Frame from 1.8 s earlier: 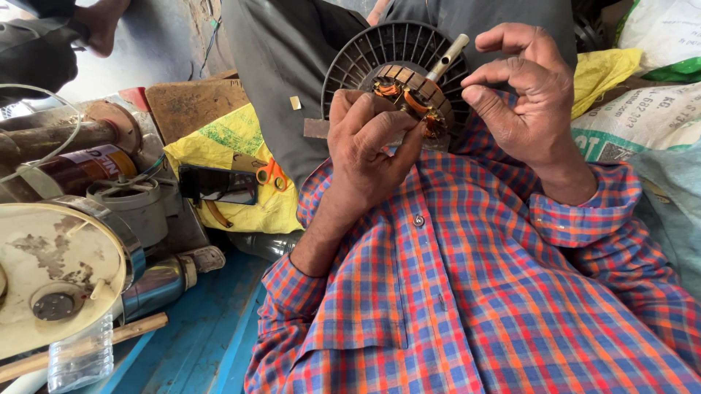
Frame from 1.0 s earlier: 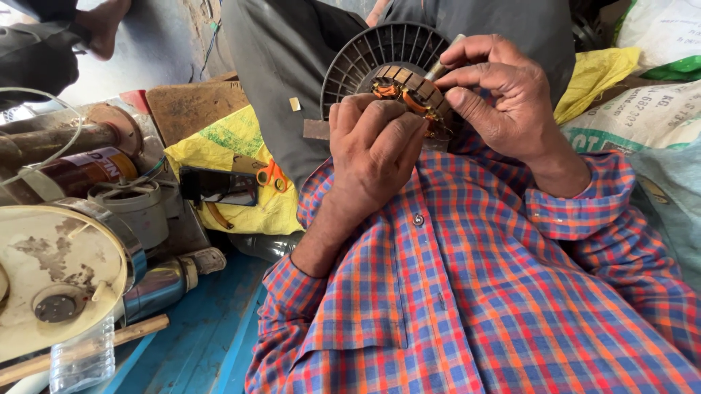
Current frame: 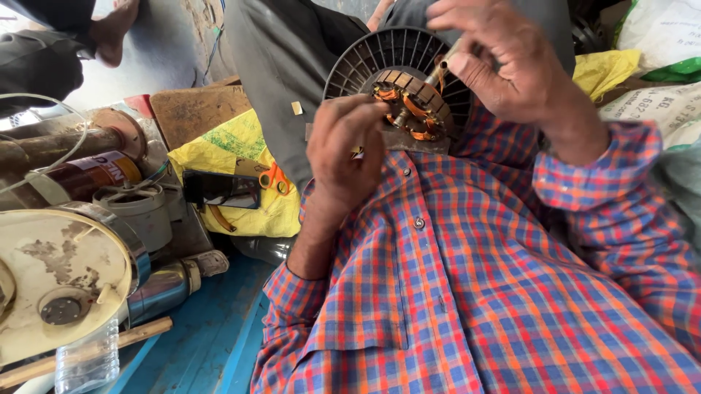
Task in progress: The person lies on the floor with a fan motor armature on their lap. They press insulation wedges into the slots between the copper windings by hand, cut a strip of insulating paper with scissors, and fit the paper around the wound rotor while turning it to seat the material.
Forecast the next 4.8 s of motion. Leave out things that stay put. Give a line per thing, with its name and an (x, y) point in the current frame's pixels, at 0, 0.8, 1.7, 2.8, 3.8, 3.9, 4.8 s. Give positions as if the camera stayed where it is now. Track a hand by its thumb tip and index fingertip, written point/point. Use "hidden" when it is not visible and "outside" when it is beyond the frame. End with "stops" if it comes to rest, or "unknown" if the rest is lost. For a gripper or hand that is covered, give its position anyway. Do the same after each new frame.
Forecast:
fan motor armature with copper windings: (411, 107) (383, 120) (384, 118) (411, 113) (404, 158) (418, 149) (413, 147)
left hand: (380, 118)/(384, 106) (376, 145)/(375, 136) (395, 137)/(395, 114) (363, 158)/(352, 109) (342, 155)/(354, 137) (360, 157)/(350, 117) (412, 207)/(398, 184)
right hand: (453, 53)/(441, 31) (478, 53)/(481, 63) outside (472, 86)/(430, 74) (481, 137)/(397, 98) (483, 105)/(397, 111) (500, 118)/(412, 100)

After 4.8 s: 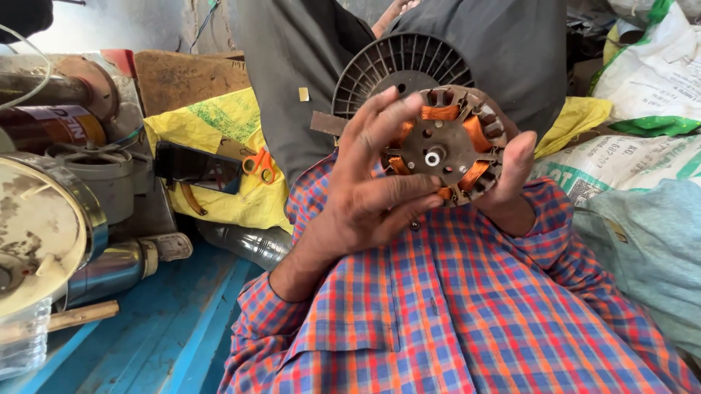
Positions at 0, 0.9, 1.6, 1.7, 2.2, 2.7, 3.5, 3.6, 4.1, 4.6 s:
fan motor armature with copper windings: (446, 147) (432, 179) (432, 171) (431, 170) (438, 153) (449, 128) (430, 125) (436, 121) (444, 114) (441, 123)
left hand: (441, 205)/(435, 178) (420, 169)/(418, 153) (439, 148)/(454, 132) (432, 153)/(450, 130) (442, 198)/(438, 152) (423, 216)/(367, 105) (435, 204)/(387, 110) (432, 191)/(411, 136) (447, 161)/(422, 124) (438, 147)/(422, 107)
right hand: (540, 133)/(453, 100) (498, 192)/(431, 128) (497, 137)/(433, 124) (495, 120)/(419, 122) (499, 113)/(440, 103) (498, 136)/(494, 101) (514, 77)/(436, 64) (509, 77)/(438, 65) (522, 79)/(456, 50) (528, 66)/(438, 75)

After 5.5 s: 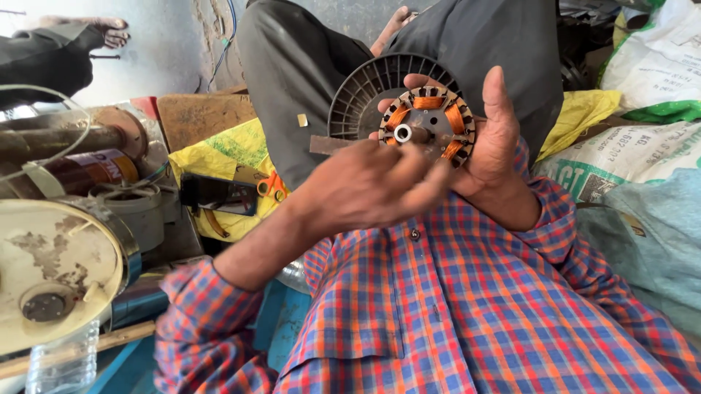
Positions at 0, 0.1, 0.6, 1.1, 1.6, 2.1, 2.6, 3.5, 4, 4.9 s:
fan motor armature with copper windings: (427, 131) (428, 129) (418, 133) (421, 137) (425, 129) (430, 119) (443, 119) (444, 116) (451, 109) (436, 120)
orange-handled scissors: (269, 185) (269, 185) (269, 185) (269, 185) (269, 185) (269, 185) (269, 185) (269, 185) (269, 185) (347, 196)
left hand: (421, 177)/(437, 156) (394, 170)/(399, 152) (433, 184)/(481, 170) (421, 181)/(443, 166) (411, 156)/(409, 133) (421, 161)/(417, 141) (424, 151)/(422, 128) (390, 150)/(385, 150) (259, 184)/(255, 180) (337, 208)/(333, 155)
right hand: (500, 66)/(410, 87) (507, 65)/(413, 84) (492, 64)/(399, 92) (488, 69)/(402, 99) (510, 67)/(411, 87) (518, 108)/(435, 65) (497, 145)/(458, 65) (524, 110)/(463, 65) (529, 85)/(449, 78) (540, 65)/(429, 73)

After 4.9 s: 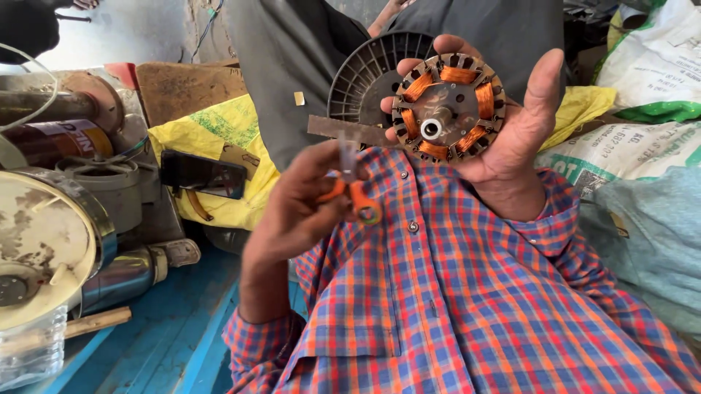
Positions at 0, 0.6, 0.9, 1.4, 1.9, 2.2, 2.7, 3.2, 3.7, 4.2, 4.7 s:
fan motor armature with copper windings: (448, 107) (456, 105) (454, 105) (457, 103) (451, 107) (453, 107) (455, 109) (454, 110) (454, 114) (438, 119) (438, 127)
orange-handled scissors: (349, 184) (395, 179) (366, 175) (343, 186) (423, 177) (427, 172) (422, 163) (412, 176) (257, 173) (270, 176) (270, 176)
left hand: (340, 196)/(338, 139) (390, 181)/(382, 152) (371, 180)/(338, 146) (376, 174)/(381, 127) (427, 182)/(429, 161) (435, 179)/(435, 160) (426, 164)/(432, 149) (405, 183)/(412, 165) (252, 162)/(230, 150) (421, 162)/(435, 136) (407, 153)/(404, 153)
right hand: (562, 54)/(445, 57) (567, 52)/(454, 53) (559, 50)/(454, 58) (563, 56)/(457, 55) (560, 54)/(449, 61) (560, 54)/(451, 61) (561, 57)/(451, 64) (560, 52)/(450, 63) (563, 55)/(446, 65) (534, 59)/(429, 76) (526, 60)/(421, 84)

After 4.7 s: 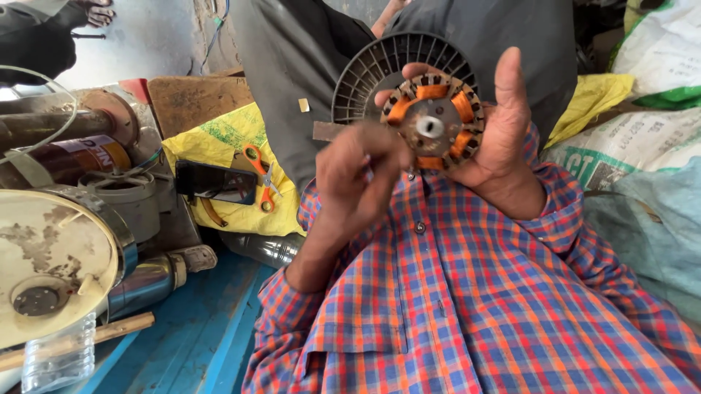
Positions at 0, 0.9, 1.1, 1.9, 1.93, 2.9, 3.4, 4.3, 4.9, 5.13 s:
fan motor armature with copper windings: (433, 123) (435, 135) (441, 141) (440, 134) (441, 134) (432, 158) (433, 117) (411, 117) (414, 121) (412, 131)
left hand: (400, 150)/(396, 151) (436, 200)/(433, 170) (406, 190)/(407, 172) (421, 129)/(410, 114) (427, 131)/(420, 111) (441, 161)/(438, 149) (440, 180)/(427, 140) (387, 61)/(386, 39) (387, 142)/(409, 108) (394, 150)/(405, 121)
right hand: (520, 49)/(412, 80) (546, 64)/(411, 97) (557, 62)/(408, 93) (538, 92)/(426, 95) (538, 89)/(426, 96) (477, 83)/(394, 131) (511, 39)/(415, 76) (441, 130)/(443, 101) (445, 132)/(444, 102) (442, 143)/(446, 105)

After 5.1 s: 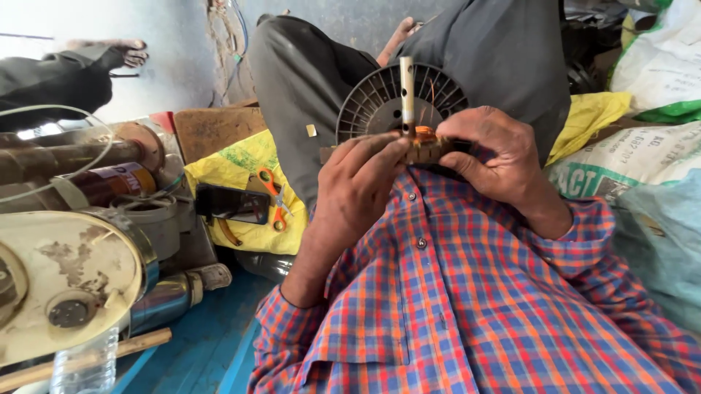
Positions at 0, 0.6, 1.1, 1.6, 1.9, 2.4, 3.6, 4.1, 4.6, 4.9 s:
fan motor armature with copper windings: (414, 148) (421, 153) (418, 154) (417, 128) (410, 126) (401, 125) (429, 124) stops
brown insulating paper sheet: hidden hidden hidden hidden hidden hidden hidden (531, 118) (217, 133) (219, 149)
left hand: (398, 165)/(406, 138) (421, 200)/(433, 158) (410, 169)/(405, 127) (411, 155)/(402, 116) (405, 153)/(399, 110) (407, 137)/(403, 104) (303, 135)/(294, 119) (362, 155)/(339, 111) (156, 174)/(135, 162) (168, 191)/(154, 187)
right hand: (444, 159)/(446, 124) (444, 177)/(440, 153) (449, 172)/(439, 143) (456, 134)/(449, 117) (451, 135)/(447, 114) (428, 137)/(428, 112) (563, 230)/(563, 223) (569, 124)/(569, 107) (330, 177)/(318, 144) (279, 211)/(258, 166)

